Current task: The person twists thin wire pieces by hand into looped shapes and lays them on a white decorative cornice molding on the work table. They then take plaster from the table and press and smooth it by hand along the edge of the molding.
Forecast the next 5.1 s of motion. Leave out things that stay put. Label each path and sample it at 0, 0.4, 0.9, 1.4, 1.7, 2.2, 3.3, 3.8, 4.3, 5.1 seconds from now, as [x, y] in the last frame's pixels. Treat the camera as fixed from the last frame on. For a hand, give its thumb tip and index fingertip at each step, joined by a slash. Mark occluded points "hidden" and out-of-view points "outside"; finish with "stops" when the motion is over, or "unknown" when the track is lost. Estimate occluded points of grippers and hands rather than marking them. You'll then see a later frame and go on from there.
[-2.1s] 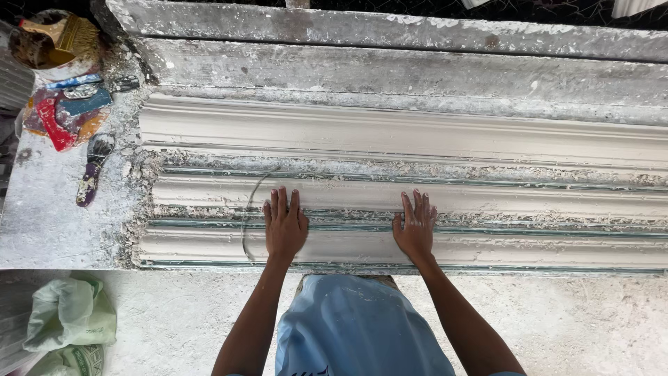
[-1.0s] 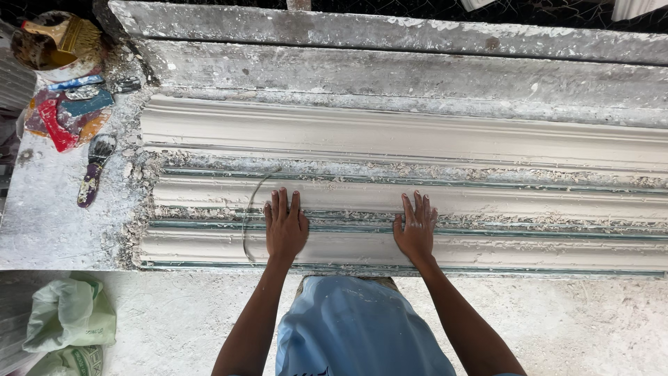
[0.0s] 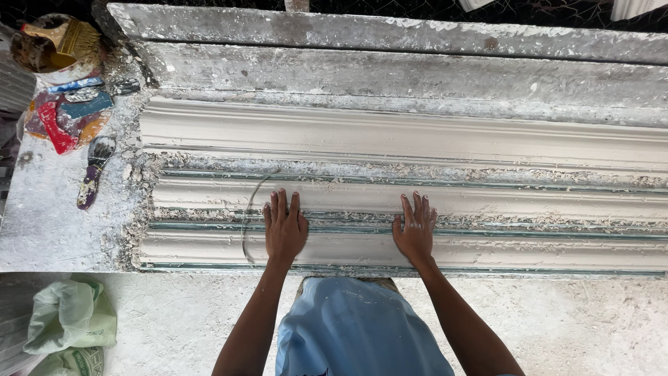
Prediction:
thin grey-green wire bunch: [246, 215] [246, 215] [247, 215] [314, 198] [362, 202] [385, 213] [361, 219] [368, 194] [359, 197] [357, 218]
left hand: [301, 213]/[295, 191] [301, 213]/[295, 191] [279, 188]/[273, 176] [316, 189]/[317, 188] [364, 203]/[362, 202] [395, 212]/[385, 213] [365, 202]/[362, 198] [360, 195]/[359, 180] [351, 193]/[351, 189] [352, 190]/[349, 188]
right hand: [396, 215]/[402, 191] [396, 214]/[402, 191] [397, 214]/[402, 191] [396, 214]/[401, 193] [386, 211]/[382, 201] [394, 207]/[392, 209] [375, 198]/[369, 198] [371, 189]/[366, 192] [363, 194]/[364, 197] [356, 193]/[362, 189]

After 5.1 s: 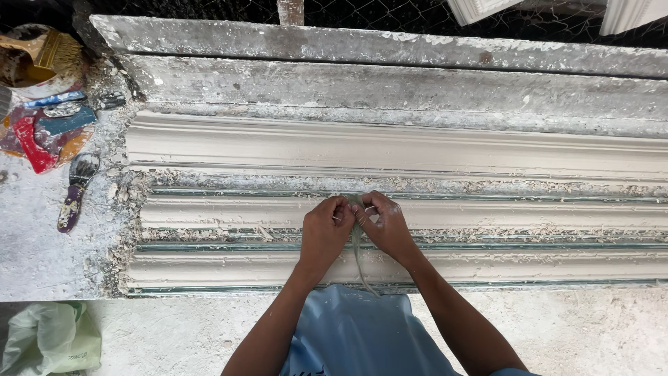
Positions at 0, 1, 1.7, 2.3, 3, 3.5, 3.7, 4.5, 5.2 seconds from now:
thin grey-green wire bunch: [356, 235] [378, 225] [363, 231] [361, 234] [430, 206] [361, 211] [359, 224] [361, 225] [438, 201]
left hand: [351, 207]/[347, 204] [324, 193]/[319, 180] [358, 212]/[357, 206] [355, 215]/[354, 214] [269, 176]/[264, 167] [357, 213]/[356, 202] [356, 211]/[357, 206] [357, 215]/[352, 212] [279, 194]/[283, 197]
right hand: [354, 209]/[360, 204] [395, 202]/[388, 202] [362, 213]/[363, 209] [364, 217]/[367, 215] [451, 185]/[445, 186] [367, 207]/[367, 206] [365, 210]/[365, 208] [361, 216]/[364, 209] [457, 192]/[454, 195]

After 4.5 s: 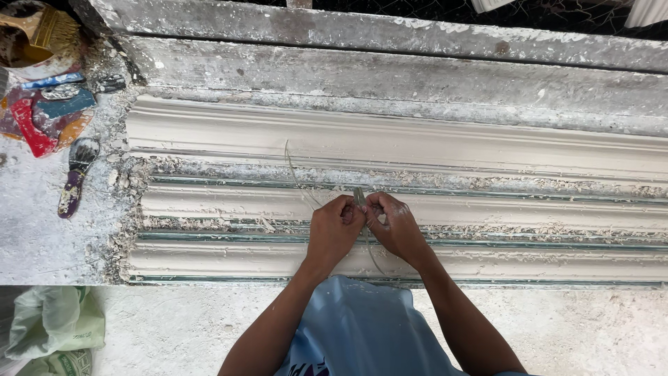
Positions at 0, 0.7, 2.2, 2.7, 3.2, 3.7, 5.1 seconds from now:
thin grey-green wire bunch: [364, 219] [443, 196] [367, 210] [370, 219] [367, 226] [381, 198] [386, 240]
left hand: [360, 209]/[356, 206] [281, 185]/[286, 187] [364, 207]/[373, 220] [366, 209]/[367, 214] [353, 224]/[360, 219] [362, 205]/[366, 209] [377, 256]/[383, 254]
right hand: [365, 210]/[369, 203] [463, 187]/[460, 191] [377, 194]/[363, 194] [372, 198]/[360, 203] [373, 228]/[364, 225] [370, 208]/[357, 204] [380, 252]/[384, 255]

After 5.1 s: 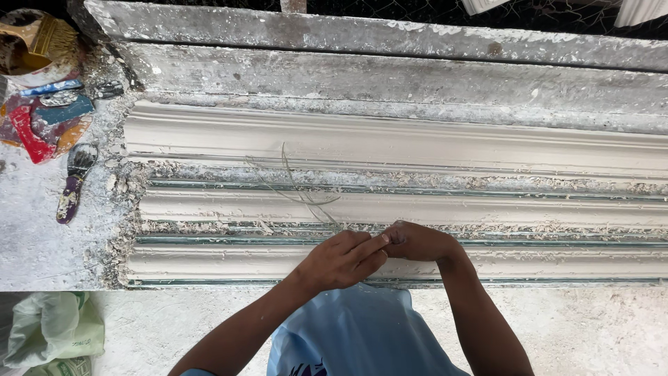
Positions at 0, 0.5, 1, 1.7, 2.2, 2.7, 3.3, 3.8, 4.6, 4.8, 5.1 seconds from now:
thin grey-green wire bunch: [384, 240] [365, 227] [362, 219] [374, 208] [409, 221] [444, 226] [463, 213] [450, 210] [455, 211] [456, 212] [435, 209]
left hand: [375, 256]/[380, 254] [361, 233]/[365, 230] [354, 212]/[358, 215] [366, 213]/[366, 207] [385, 215]/[388, 218] [420, 219]/[414, 221] [436, 219]/[434, 211] [420, 214]/[422, 219] [424, 216]/[432, 214] [423, 219]/[431, 214] [405, 203]/[418, 201]
right hand: [378, 253]/[382, 256] [367, 228]/[365, 230] [366, 221]/[370, 212] [375, 209]/[374, 208] [394, 221]/[394, 210] [419, 224]/[422, 219] [446, 208]/[447, 206] [435, 214]/[429, 218] [453, 202]/[448, 198] [446, 213]/[453, 209] [446, 202]/[453, 206]

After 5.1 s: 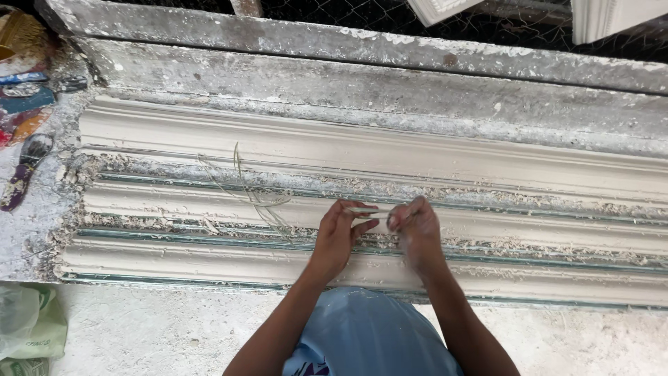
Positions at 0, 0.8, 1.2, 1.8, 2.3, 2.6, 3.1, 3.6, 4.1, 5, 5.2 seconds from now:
thin grey-green wire bunch: [367, 212] [362, 212] [367, 222] [357, 217] [292, 148] stops
thin curved wire strand: [238, 195] [238, 195] [238, 195] [238, 195] [238, 195] [238, 195] [287, 219] [270, 201] [284, 184] [283, 211] [289, 199]
left hand: [355, 208]/[368, 207] [349, 205]/[353, 203] [358, 227]/[350, 229] [341, 228]/[340, 228] [297, 159]/[294, 157] [285, 211]/[282, 198] [301, 207]/[301, 201] [280, 215]/[292, 212] [289, 199]/[301, 200] [272, 215]/[281, 202] [264, 200]/[268, 193]
right hand: [398, 210]/[406, 215] [384, 212]/[391, 214] [373, 214]/[384, 212] [374, 201]/[378, 202] [366, 201]/[362, 192] [343, 215]/[337, 211] [307, 194]/[292, 208] [306, 183]/[302, 194] [313, 173]/[308, 183] [308, 217]/[305, 218] [336, 188]/[326, 180]

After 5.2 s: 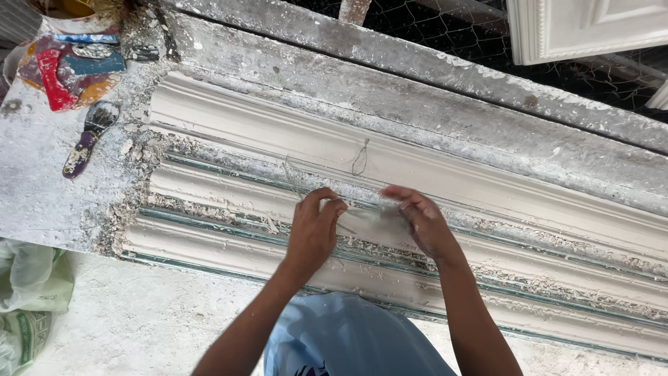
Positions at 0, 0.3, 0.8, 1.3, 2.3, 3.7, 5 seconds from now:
thin curved wire strand: [365, 217] [380, 190] [375, 197] [382, 241] [369, 220] [412, 242] [450, 254]
left hand: [336, 211]/[341, 206] [355, 215]/[354, 212] [355, 235]/[359, 225] [369, 262]/[372, 262] [362, 218]/[362, 221] [407, 235]/[401, 234] [426, 249]/[416, 263]
right hand: [397, 207]/[384, 194] [360, 214]/[349, 206] [365, 211]/[358, 211] [367, 256]/[364, 254] [371, 224]/[378, 221] [404, 240]/[407, 236] [472, 256]/[457, 263]

